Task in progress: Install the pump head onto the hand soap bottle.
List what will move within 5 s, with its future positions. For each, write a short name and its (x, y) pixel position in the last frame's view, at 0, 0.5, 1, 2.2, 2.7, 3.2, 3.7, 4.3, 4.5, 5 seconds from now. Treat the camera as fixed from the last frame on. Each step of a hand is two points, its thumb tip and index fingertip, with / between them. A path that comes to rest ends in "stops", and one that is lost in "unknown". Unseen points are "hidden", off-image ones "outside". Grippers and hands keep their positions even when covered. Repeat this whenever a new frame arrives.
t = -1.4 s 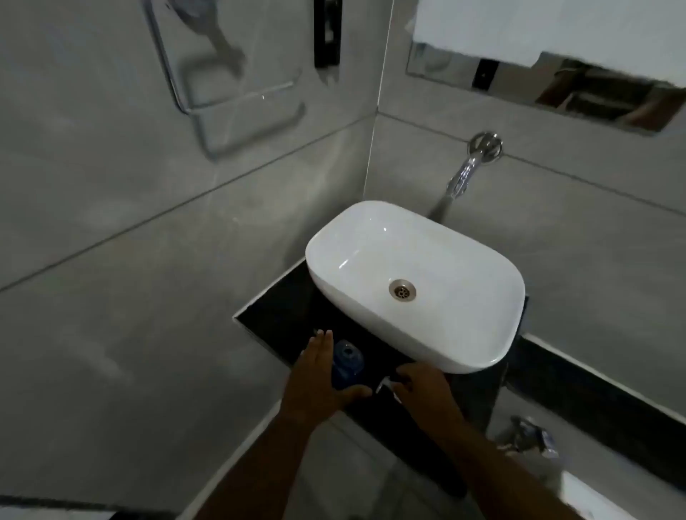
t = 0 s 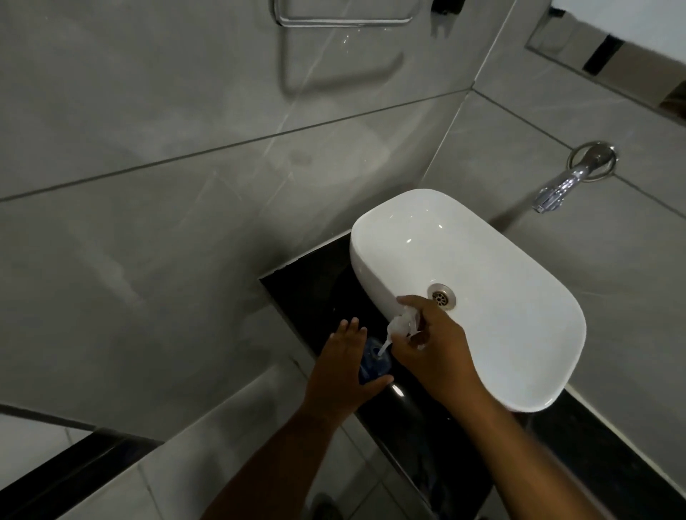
white pump head with tube: (402, 325) (380, 349) (376, 354) (380, 340) (378, 345) (380, 343) stops
right hand: (392, 337)/(397, 298) (370, 346)/(375, 336) (367, 356)/(360, 339) (364, 350)/(386, 349) (371, 361)/(379, 351) (373, 356)/(381, 352) (362, 351)/(381, 352) (373, 349)/(383, 353) (372, 360)/(379, 356) (376, 347)/(381, 347)

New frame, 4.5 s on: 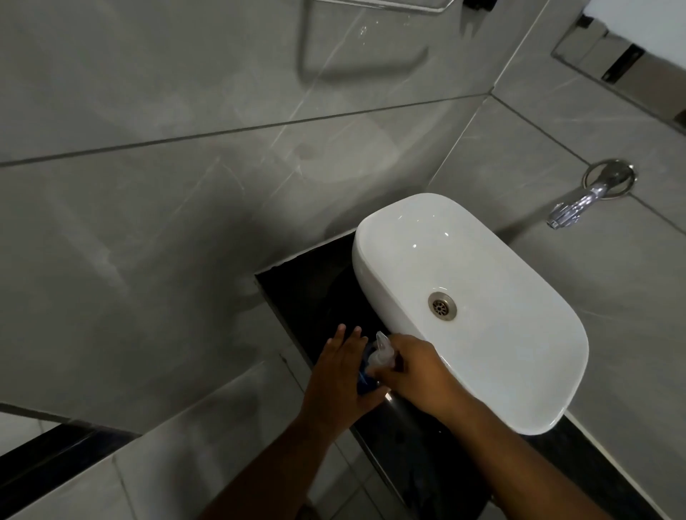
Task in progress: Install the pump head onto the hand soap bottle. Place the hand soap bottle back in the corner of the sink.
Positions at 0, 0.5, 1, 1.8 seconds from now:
left hand: (388, 387)/(365, 334) (391, 385)/(367, 332) (394, 384)/(364, 330) (381, 401)/(348, 328)
right hand: (372, 370)/(379, 366) (376, 356)/(381, 356) (380, 351)/(379, 354) (381, 388)/(383, 357)

